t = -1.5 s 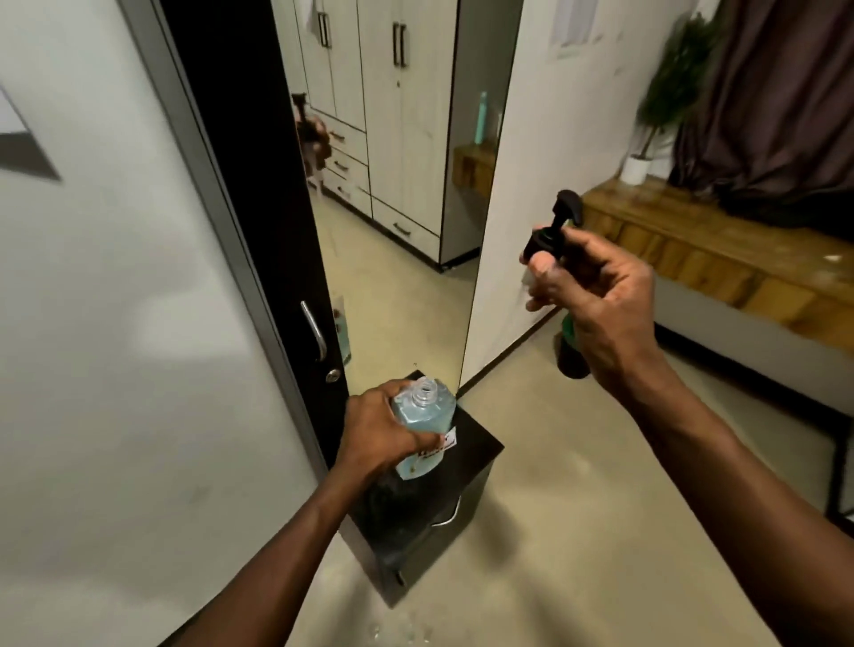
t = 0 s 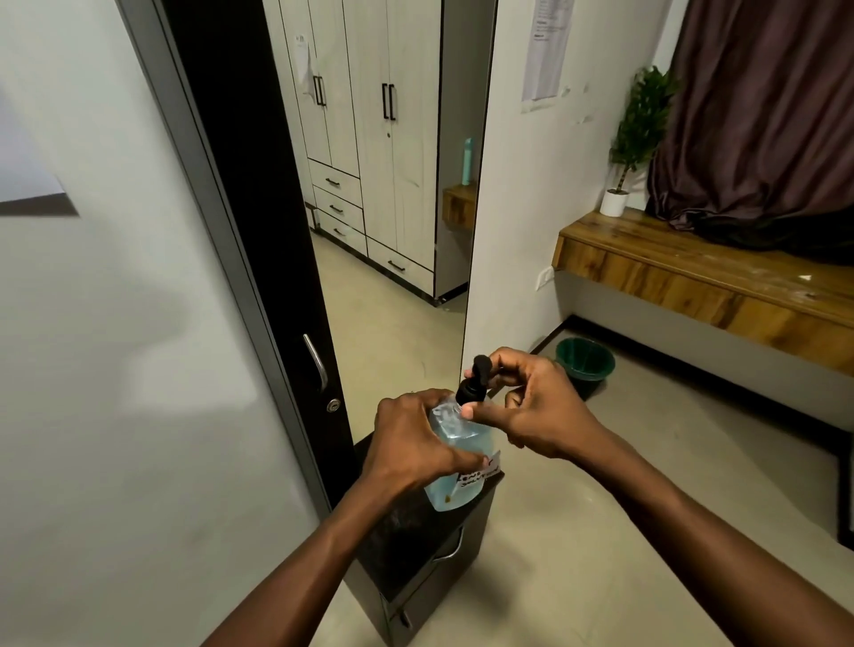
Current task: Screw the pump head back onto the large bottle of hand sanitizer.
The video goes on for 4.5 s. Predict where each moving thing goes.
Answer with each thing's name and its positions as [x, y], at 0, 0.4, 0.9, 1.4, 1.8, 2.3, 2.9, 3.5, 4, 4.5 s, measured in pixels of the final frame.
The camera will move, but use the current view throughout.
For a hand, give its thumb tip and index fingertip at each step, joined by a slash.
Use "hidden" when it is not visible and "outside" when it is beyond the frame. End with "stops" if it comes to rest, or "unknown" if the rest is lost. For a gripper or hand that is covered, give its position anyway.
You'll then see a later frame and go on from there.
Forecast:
large clear bottle of blue hand sanitizer: [456, 454] [454, 449] [449, 449] [444, 454] [443, 452] [434, 450] [412, 432] [400, 471] [412, 462] [411, 465]
black pump head: [476, 380] [467, 381] [464, 374] [464, 374] [467, 372] [441, 364] [419, 374] [398, 446] [412, 448] [411, 450]
left hand: [488, 456]/[462, 419] [486, 454]/[458, 409] [477, 453]/[452, 420] [473, 455]/[452, 414] [471, 454]/[449, 422] [457, 437]/[437, 407] [429, 420]/[408, 383] [422, 476]/[401, 456] [431, 464]/[408, 452] [428, 485]/[400, 455]
right hand: [462, 411]/[472, 384] [457, 401]/[446, 329] [447, 411]/[446, 315] [429, 396]/[458, 304] [426, 402]/[452, 324] [415, 391]/[436, 334] [403, 396]/[404, 331] [468, 481]/[461, 464] [477, 548]/[470, 532] [449, 542]/[445, 527]

